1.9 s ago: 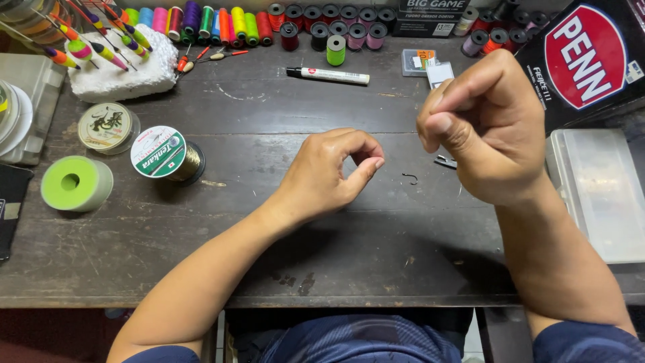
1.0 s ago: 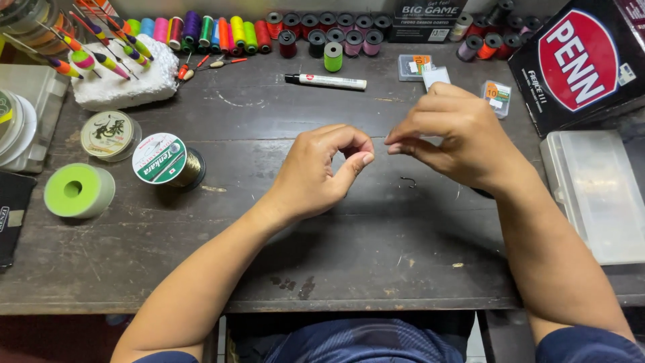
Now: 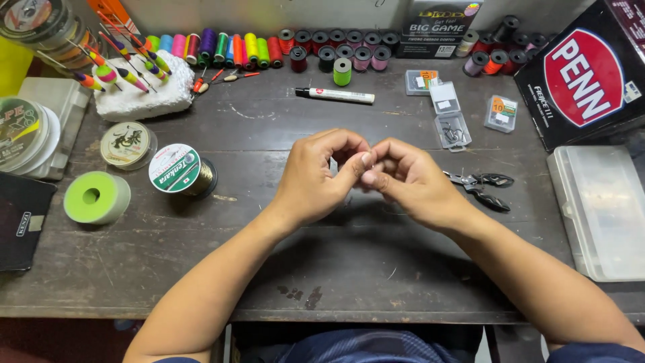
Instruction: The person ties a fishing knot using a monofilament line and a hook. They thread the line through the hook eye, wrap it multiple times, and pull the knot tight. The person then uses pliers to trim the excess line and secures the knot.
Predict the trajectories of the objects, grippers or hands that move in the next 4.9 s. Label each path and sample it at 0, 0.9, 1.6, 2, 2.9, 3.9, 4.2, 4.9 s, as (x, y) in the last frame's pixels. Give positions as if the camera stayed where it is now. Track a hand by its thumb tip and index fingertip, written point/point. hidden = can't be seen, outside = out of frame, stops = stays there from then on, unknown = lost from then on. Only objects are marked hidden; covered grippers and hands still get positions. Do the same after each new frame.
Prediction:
clear monofilament fishing line: (369, 166) (385, 170) (388, 171) (395, 157) (395, 148) (396, 144) (393, 144) (393, 139)
small dark fishing hook: (347, 212) (343, 223) hidden hidden (423, 171) (431, 169) hidden hidden
left hand: (367, 152)/(368, 158) (377, 170)/(378, 172) (382, 169)/(384, 169) (374, 164)/(377, 161) (363, 145)/(364, 146) (358, 139)/(317, 168) (350, 138)/(316, 173) (346, 132)/(309, 159)
right hand: (363, 175)/(361, 164) (390, 168)/(391, 163) (392, 167)/(393, 164) (400, 161)/(403, 153) (417, 146)/(425, 141) (423, 147)/(435, 144) (425, 144)/(437, 143) (430, 138)/(439, 135)

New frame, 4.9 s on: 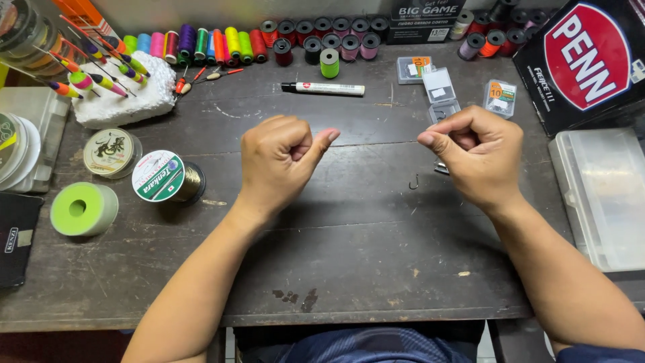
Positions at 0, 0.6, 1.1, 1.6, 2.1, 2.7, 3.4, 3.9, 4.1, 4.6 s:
clear monofilament fishing line: (381, 135) (373, 135) (346, 128) (379, 152) (370, 157) (362, 164) (365, 150) (386, 169) (376, 170) (379, 188)
small dark fishing hook: hidden hidden hidden hidden hidden hidden hidden (422, 166) (415, 175) (396, 190)
left hand: (330, 130)/(293, 161) (327, 130)/(288, 150) (266, 116)/(245, 122) (340, 168)/(329, 162) (354, 149)/(357, 145) (341, 136)/(345, 136) (361, 149)/(363, 145) (356, 151)/(360, 150) (345, 142)/(348, 149) (352, 149)/(358, 151)
right hand: (421, 131)/(430, 128) (419, 137)/(426, 128) (414, 130)/(419, 133) (389, 149)/(392, 145) (385, 156)/(389, 152) (371, 170)/(374, 167) (401, 134)/(386, 147) (468, 109)/(454, 117) (453, 159)/(445, 166) (425, 140)/(417, 92)

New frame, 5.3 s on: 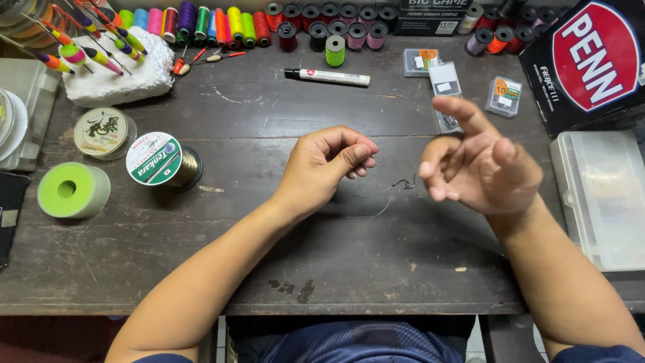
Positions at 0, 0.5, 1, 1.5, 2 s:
right hand: (498, 148)/(436, 106) (457, 188)/(413, 106) (407, 255)/(375, 201) (392, 235)/(358, 198) (393, 217)/(359, 188)

